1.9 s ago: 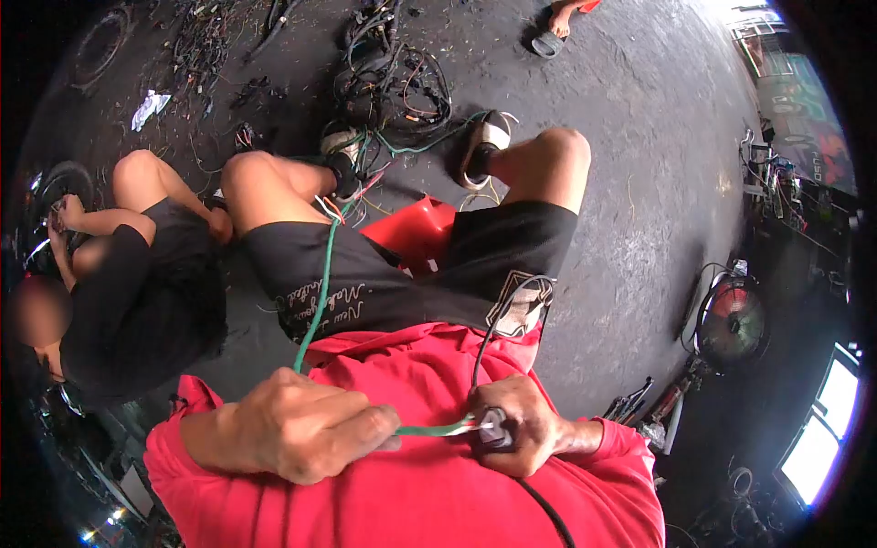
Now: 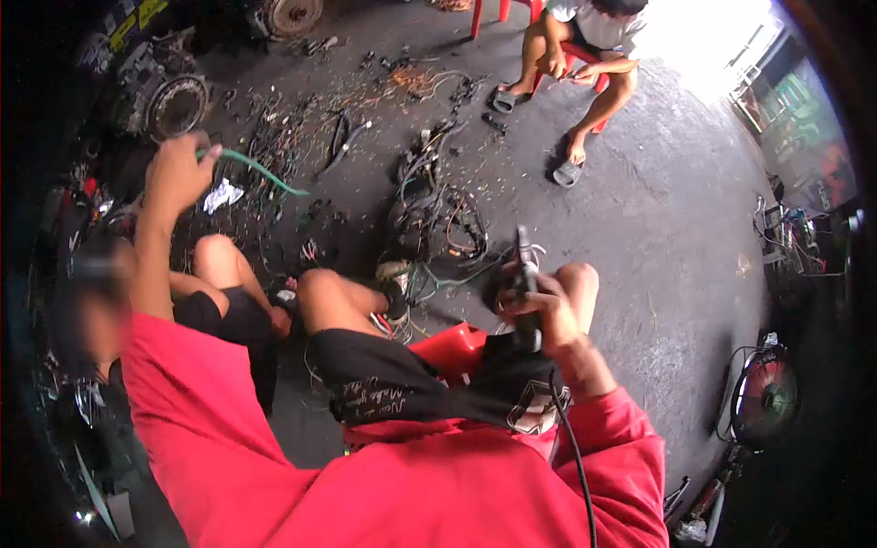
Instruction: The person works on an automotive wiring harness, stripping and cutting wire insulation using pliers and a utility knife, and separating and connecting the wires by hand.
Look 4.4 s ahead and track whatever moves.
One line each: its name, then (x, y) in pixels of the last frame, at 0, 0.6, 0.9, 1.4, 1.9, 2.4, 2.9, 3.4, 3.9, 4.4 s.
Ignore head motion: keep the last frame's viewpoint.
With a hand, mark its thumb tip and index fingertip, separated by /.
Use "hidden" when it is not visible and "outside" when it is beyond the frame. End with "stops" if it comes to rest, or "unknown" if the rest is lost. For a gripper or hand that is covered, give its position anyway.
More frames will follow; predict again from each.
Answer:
green cable with red and white wire ends: (249, 163) (340, 242) (368, 285) (383, 287) (387, 306) (390, 310) (402, 323) (421, 368) (395, 356) (363, 318)
pliers with dark handles: (526, 285) (484, 277) (428, 283) (448, 281) (418, 320) (420, 356) (433, 345) (421, 347) (442, 309) (428, 359)
left hand: (216, 146)/(202, 146) (249, 280)/(262, 285) (331, 315)/(357, 313) (338, 361)/(354, 366) (367, 352)/(381, 345) (367, 342)/(383, 339) (379, 360)/(389, 362) (352, 384)/(346, 395) (319, 372)/(317, 380) (315, 331)/(310, 342)
right hand: (517, 305)/(502, 282) (474, 287)/(455, 243) (422, 255)/(410, 234) (439, 257)/(426, 260) (393, 334)/(394, 313) (444, 385)/(438, 354) (433, 389)/(426, 356) (424, 382)/(431, 356) (439, 335)/(445, 326) (443, 381)/(447, 365)

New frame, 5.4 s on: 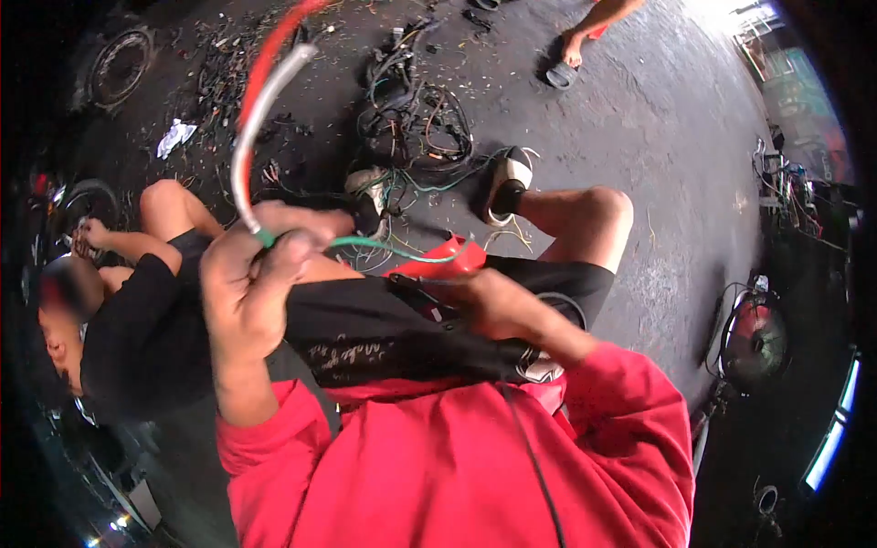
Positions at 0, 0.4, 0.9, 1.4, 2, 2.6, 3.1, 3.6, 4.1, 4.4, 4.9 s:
green cable with red and white wire ends: (266, 238) (296, 240) (249, 245) (301, 264) (332, 253) (328, 265) (372, 261) (460, 290) (459, 264) (423, 204) (444, 206)
pliers with dark handles: (422, 297) (422, 297) (422, 297) (422, 297) (422, 297) (422, 297) (422, 297) (422, 297) (452, 265) (431, 215) (453, 257)
yellow vape: hidden hidden (449, 307) (451, 536) (574, 537) outside (543, 546) (549, 520) (437, 291) hidden hidden
left hand: (303, 235)/(320, 238) (328, 235)/(328, 243) (272, 237)/(292, 244) (320, 265)/(333, 263) (330, 272)/(338, 272) (337, 270)/(349, 273) (375, 265)/(374, 258) (435, 301)/(448, 276) (436, 288)/(441, 247) (434, 241)/(416, 206) (446, 267)/(439, 224)
right hand: (457, 316)/(436, 299) (426, 327)/(433, 329) (445, 328)/(439, 297) outside (620, 514)/(580, 517) (587, 547)/(570, 546) outside (603, 540)/(592, 540) (442, 321)/(427, 302) (425, 311)/(427, 306) (450, 240)/(452, 216)

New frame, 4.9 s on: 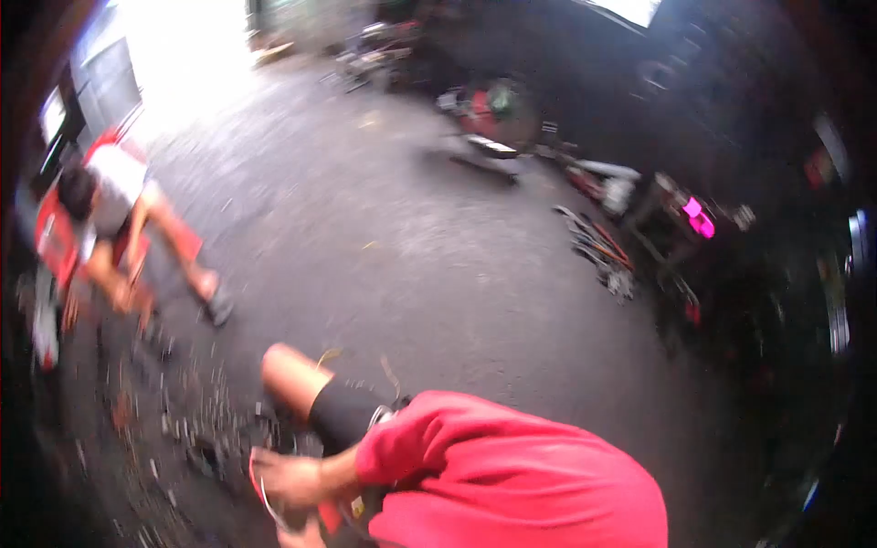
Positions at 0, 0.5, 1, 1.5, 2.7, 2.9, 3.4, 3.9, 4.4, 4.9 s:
green cable with red and white wire ends: (265, 499) (247, 527) outside outside outside outside outside outside outside (154, 508)
pliers with dark handles: (290, 512) outside outside hidden outside outside outside outside (156, 536) (139, 485)

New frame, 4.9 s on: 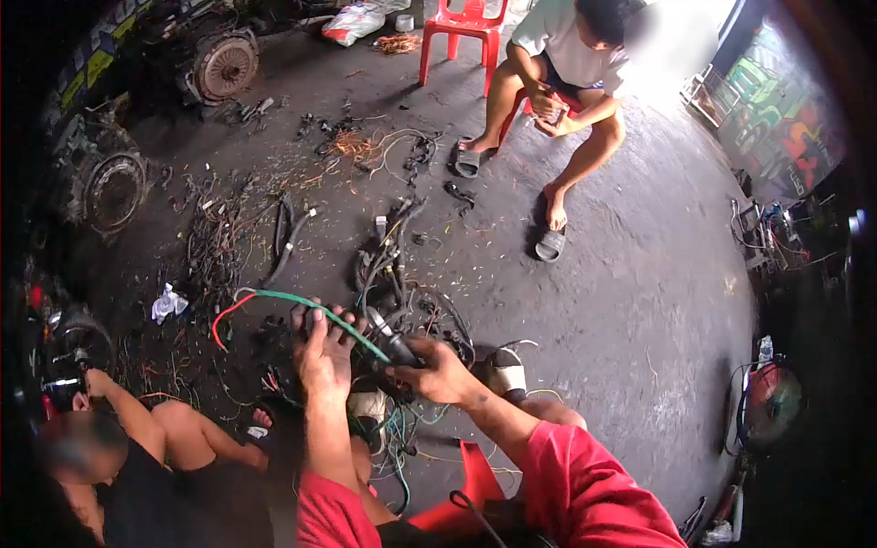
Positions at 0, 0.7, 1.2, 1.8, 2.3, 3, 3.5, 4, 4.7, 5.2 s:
green cable with red and white wire ends: (308, 304) (318, 284) (345, 291) (334, 281) (325, 279) (328, 276) (338, 276) (361, 275) (371, 282) (413, 301)
pliers with dark handles: (393, 341) (383, 320) (402, 317) (460, 378) stops
red and black utility knife: hidden hidden hidden hidden hidden hidden (569, 138) (499, 253) (418, 298) (452, 284)
left hand: (314, 317)/(311, 301) (316, 308)/(330, 312) (336, 313)/(354, 316) (327, 298)/(340, 303) (322, 297)/(335, 303) (324, 297)/(337, 304) (335, 300)/(346, 303) (354, 303)/(367, 294) (359, 304)/(368, 299) (402, 327)/(397, 310)
right hand: (389, 375)/(392, 362) (392, 354)/(385, 323) (413, 351)/(411, 324) (456, 386)/(462, 381) (538, 193)/(544, 181) (571, 147)/(578, 137) (557, 149)/(555, 142) (499, 269)/(487, 260) (407, 312)/(420, 295) (430, 291)/(433, 289)

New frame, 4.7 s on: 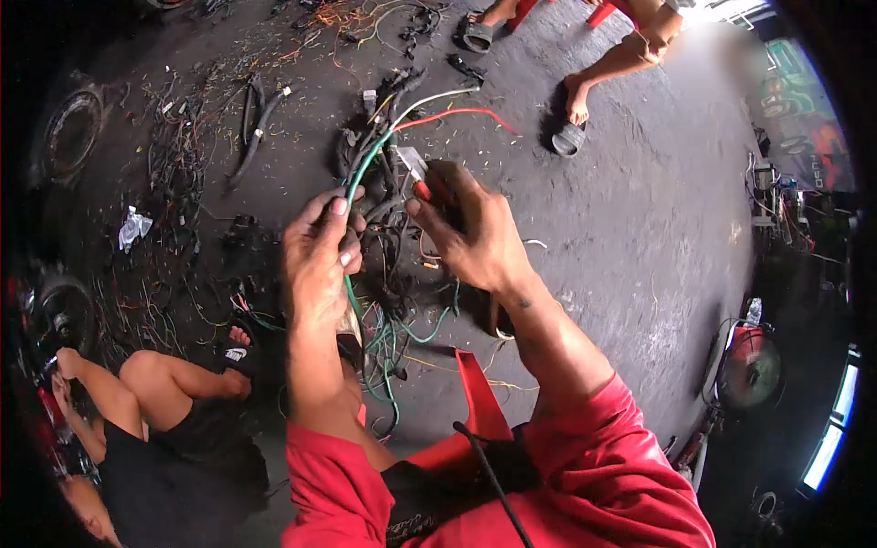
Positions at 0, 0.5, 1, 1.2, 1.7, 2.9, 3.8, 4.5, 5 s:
green cable with red and white wire ends: (362, 167) (423, 196) (418, 199) (487, 157) (596, 157) (620, 89) (581, 132) (539, 117) (519, 129)
red and black utility knife: (430, 190) (481, 173) (472, 194) (531, 155) (602, 153) (635, 160) (624, 185) (631, 171) (570, 147)
left hand: (344, 201)/(357, 192) (406, 232)/(399, 207) (389, 220)/(392, 213) (478, 183)/(478, 186) (622, 146)/(595, 175) (589, 76)/(590, 83) (546, 120)/(549, 129) (531, 128)/(539, 144) (506, 146)/(512, 170)
right hand: (415, 211)/(433, 186) (449, 182)/(452, 179) (442, 180)/(440, 177) (507, 132)/(505, 132) (594, 165)/(589, 157) (635, 175)/(637, 113) (624, 179)/(618, 156) (638, 155)/(623, 150) (574, 172)/(578, 161)

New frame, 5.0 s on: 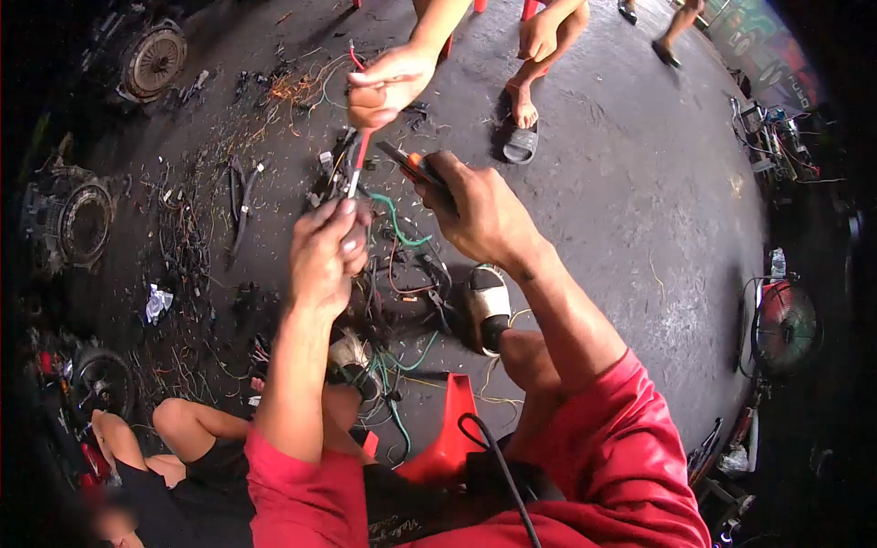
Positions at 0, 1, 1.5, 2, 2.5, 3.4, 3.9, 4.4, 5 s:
green cable with red and white wire ends: (355, 178) (357, 233) (348, 215) (376, 195) (392, 184) (385, 193) (375, 190) (372, 193) (365, 193)
red and black utility knife: (418, 170) (414, 279) (395, 268) (419, 228) (426, 189) (420, 202) (437, 209) (425, 207) (408, 203)
left hand: (347, 196)/(360, 213) (355, 238)/(372, 253) (349, 218)/(365, 234) (365, 211)/(379, 237) (383, 202)/(395, 228) (376, 213)/(388, 238) (364, 211)/(377, 237) (361, 212)/(376, 239) (358, 217)/(373, 243)
right hand: (426, 192)/(436, 179) (416, 311)/(416, 277) (406, 295)/(404, 269) (427, 251)/(430, 226) (439, 211)/(440, 186) (429, 224)/(430, 203) (446, 239)/(456, 240) (425, 233)/(446, 228) (416, 234)/(438, 232)

